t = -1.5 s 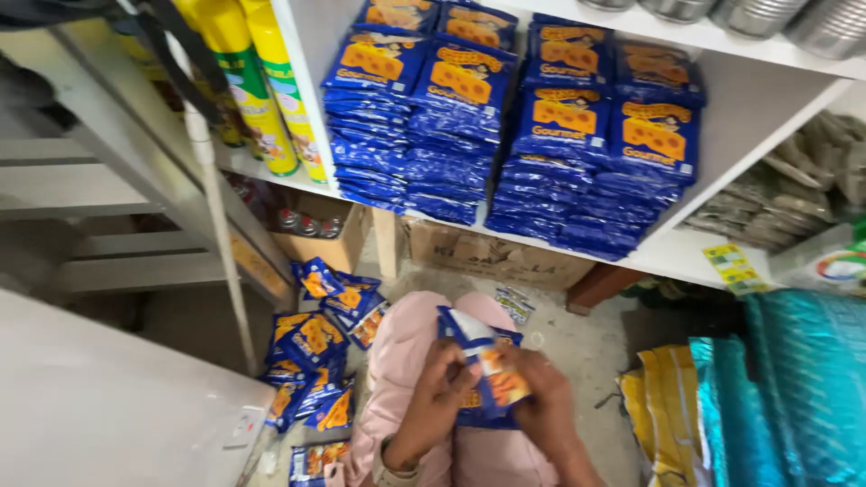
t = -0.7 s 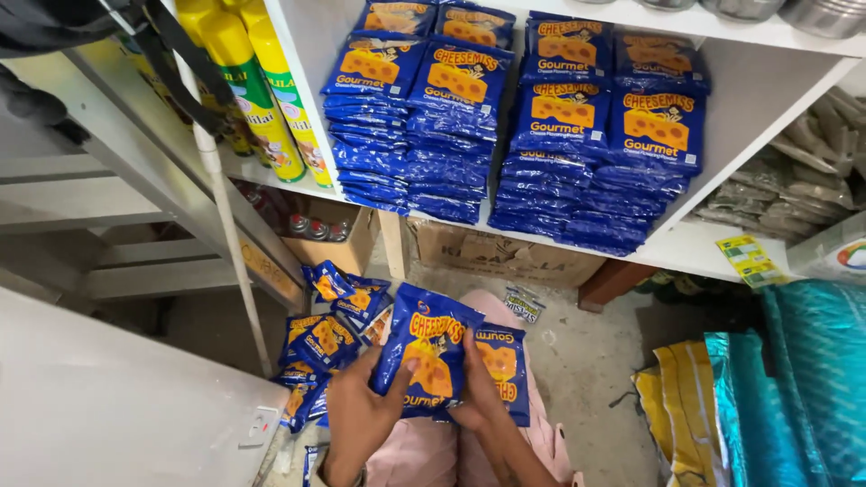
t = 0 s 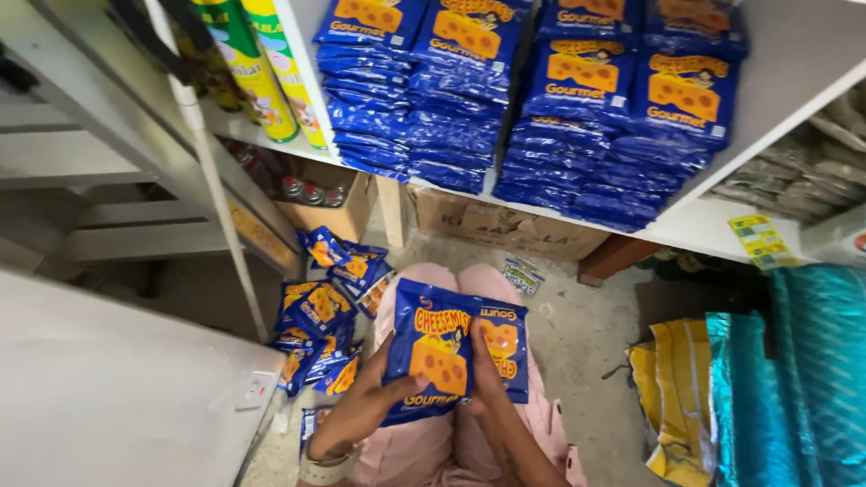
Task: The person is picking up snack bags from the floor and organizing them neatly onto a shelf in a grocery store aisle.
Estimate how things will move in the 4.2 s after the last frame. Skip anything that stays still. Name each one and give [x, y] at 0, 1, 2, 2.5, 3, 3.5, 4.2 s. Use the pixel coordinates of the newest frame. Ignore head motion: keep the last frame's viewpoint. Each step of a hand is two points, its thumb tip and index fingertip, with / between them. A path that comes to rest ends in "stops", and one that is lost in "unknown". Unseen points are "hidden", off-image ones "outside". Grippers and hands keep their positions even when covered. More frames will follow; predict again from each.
blue Cheesemiss cheese powder bag: [432, 352] [408, 355] [368, 298] [493, 345] [641, 251] [736, 57] [714, 69]
left hand: [424, 382]/[419, 329] [386, 340]/[399, 341] [303, 292]/[343, 265] [430, 300]/[468, 299] [577, 279]/[572, 230] [668, 90]/[695, 59] [664, 87]/[668, 73]
right hand: [476, 323]/[437, 324] [433, 370]/[429, 336] [549, 345]/[533, 335] [534, 339]/[535, 309] [661, 287]/[684, 231] [756, 107]/[778, 40] [703, 74]/[715, 41]

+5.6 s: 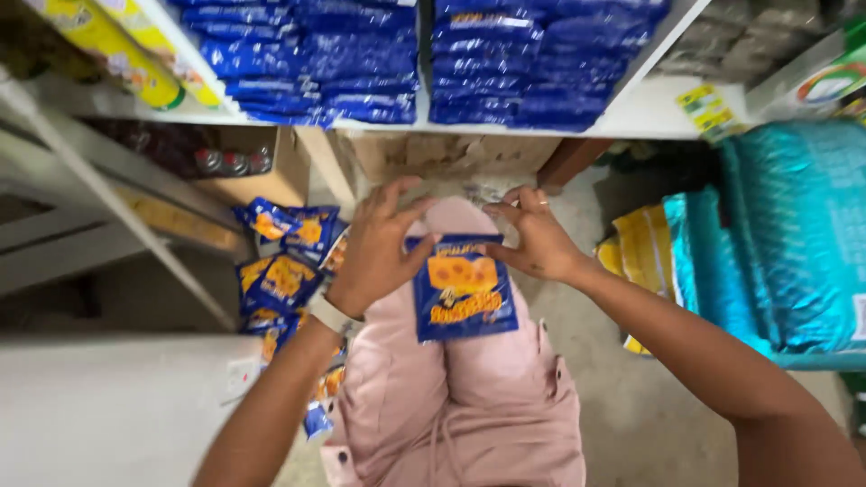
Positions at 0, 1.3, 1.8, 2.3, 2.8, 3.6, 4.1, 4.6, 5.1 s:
blue Cheesemiss cheese powder bag: [463, 285] [411, 289] [437, 333] [417, 321] [404, 295] [463, 319] [377, 273] [447, 234] [508, 140]
left hand: [433, 241]/[432, 202] [389, 303]/[390, 295] [344, 341]/[402, 319] [381, 335]/[388, 332] [311, 315]/[326, 302] [419, 363]/[425, 334] [355, 337]/[346, 300] [424, 284]/[437, 261] [441, 142]/[425, 90]
right hand: [487, 250]/[486, 212] [435, 291]/[431, 285] [417, 310]/[428, 313] [399, 310]/[411, 285] [406, 323]/[403, 304] [402, 352]/[396, 311] [382, 332]/[361, 293] [450, 256]/[435, 228] [566, 140]/[551, 152]

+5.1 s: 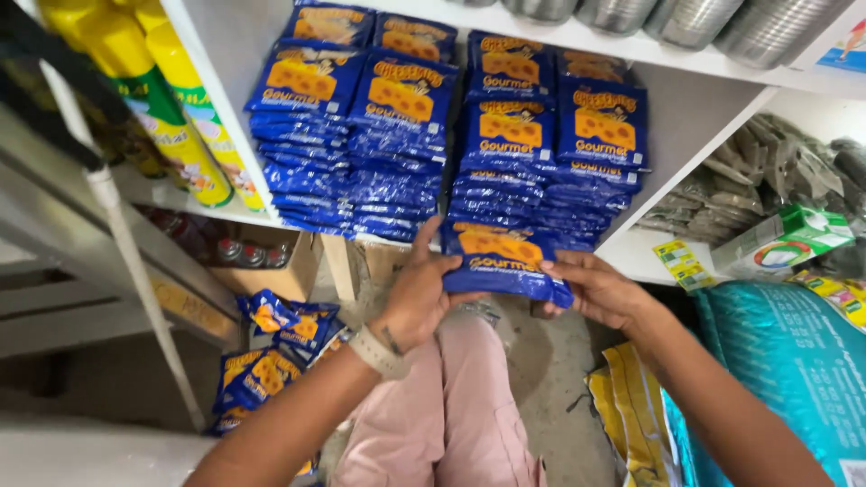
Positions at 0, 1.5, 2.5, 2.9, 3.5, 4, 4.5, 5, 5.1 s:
blue Cheesemiss cheese powder bag: [503, 260] [509, 86] hidden hidden hidden hidden hidden hidden hidden
blue Cheesemiss cheese powder bag: [235, 445] [235, 445] [235, 445] [258, 450] [265, 444] [287, 367] [324, 426] stops
left hand: [454, 257]/[444, 218] [483, 117]/[480, 83] [281, 446]/[264, 435] [271, 461]/[286, 464] [260, 464]/[274, 457] [303, 423]/[318, 419] [295, 422]/[308, 418] [294, 404]/[292, 417] [297, 404]/[290, 419]
right hand: [551, 264]/[539, 273] [497, 121]/[519, 62] [243, 395]/[243, 377] [280, 386]/[277, 388] [282, 395]/[280, 395] [295, 381]/[290, 380] [346, 416]/[335, 411] [368, 386]/[331, 393] [369, 389]/[328, 398]

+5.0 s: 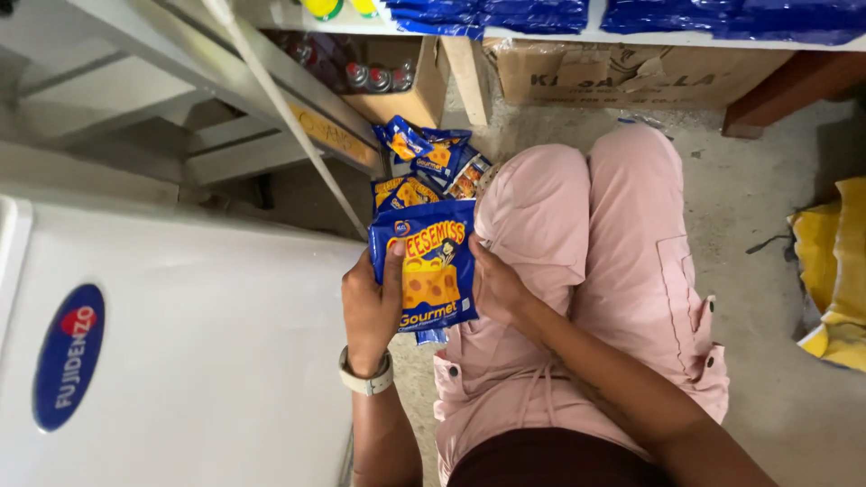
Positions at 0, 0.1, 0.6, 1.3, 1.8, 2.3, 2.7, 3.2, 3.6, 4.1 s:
blue Cheesemiss cheese powder bag: [425, 266] [423, 267] [432, 276] [439, 275] [445, 261] [446, 245] [454, 237] [502, 139] outside outside
left hand: [397, 245]/[398, 257] [400, 245]/[396, 259] [390, 239]/[393, 244] [372, 227]/[369, 262] [396, 244]/[401, 239] [439, 274]/[438, 251] [434, 277]/[440, 248] [457, 185]/[430, 107] [472, 22]/outside outside
right hand: [474, 236]/[439, 241] [475, 238]/[436, 245] [460, 301]/[435, 255] [480, 308]/[445, 263] [486, 296]/[455, 248] [490, 281]/[461, 234] [494, 286]/[476, 222] [549, 191]/[537, 131] [635, 16]/outside outside

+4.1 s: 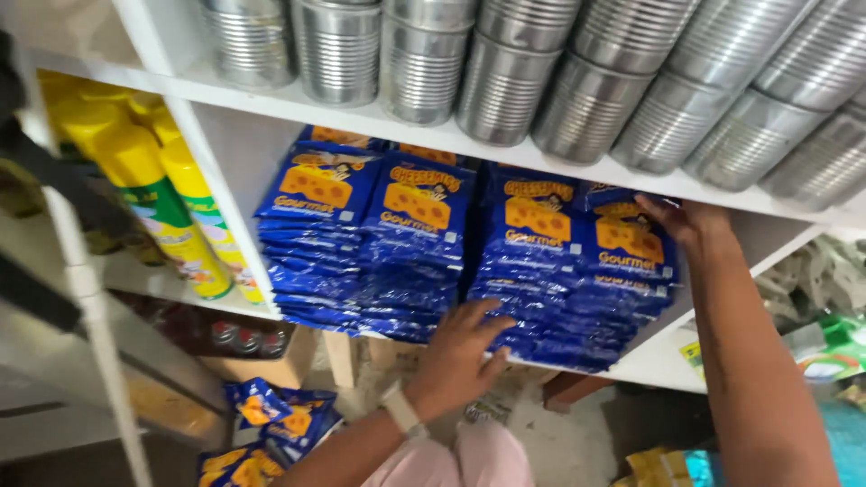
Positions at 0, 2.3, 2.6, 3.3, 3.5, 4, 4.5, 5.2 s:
blue Cheesemiss cheese powder bag: hidden outside outside outside outside [318, 484] [311, 459] outside
right hand: [682, 164]/[667, 158] outside/[319, 478] [334, 460]/[337, 447] [338, 441]/[339, 443] [346, 449]/[347, 454] [344, 450]/[343, 454] [326, 451]/[323, 437] outside

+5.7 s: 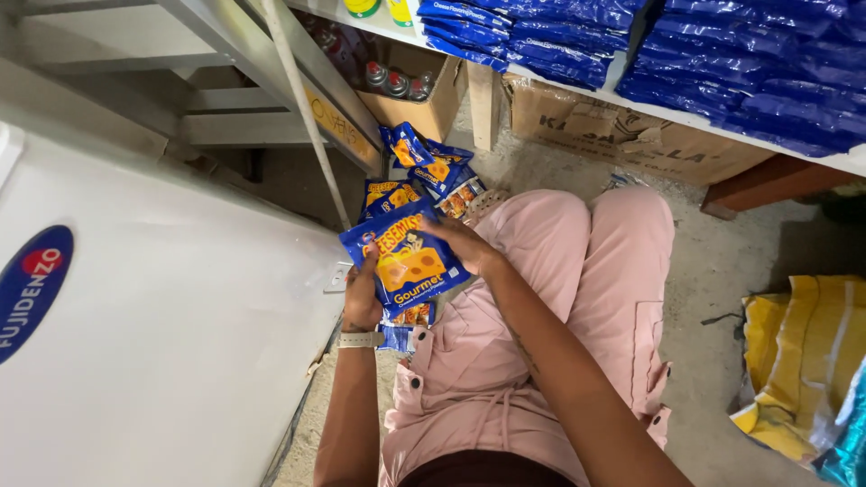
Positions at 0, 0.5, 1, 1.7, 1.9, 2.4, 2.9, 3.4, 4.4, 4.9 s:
blue Cheesemiss cheese powder bag: [403, 260] [391, 253] [397, 284] [389, 265] [382, 256] [383, 211] [416, 190] [613, 59] outside outside
left hand: [373, 246]/[384, 241] [338, 250]/[369, 239] [351, 230]/[373, 238] [369, 201]/[368, 213] [360, 193]/[358, 204] [317, 200]/[345, 193] [402, 201]/[367, 156] [571, 104]/outside outside outside
right hand: [422, 221]/[413, 223] [422, 268]/[406, 223] [437, 280]/[394, 246] [425, 261]/[408, 235] [423, 250]/[409, 242] [423, 227]/[413, 203] [459, 189]/[444, 173] [669, 86]/[677, 55] outside outside

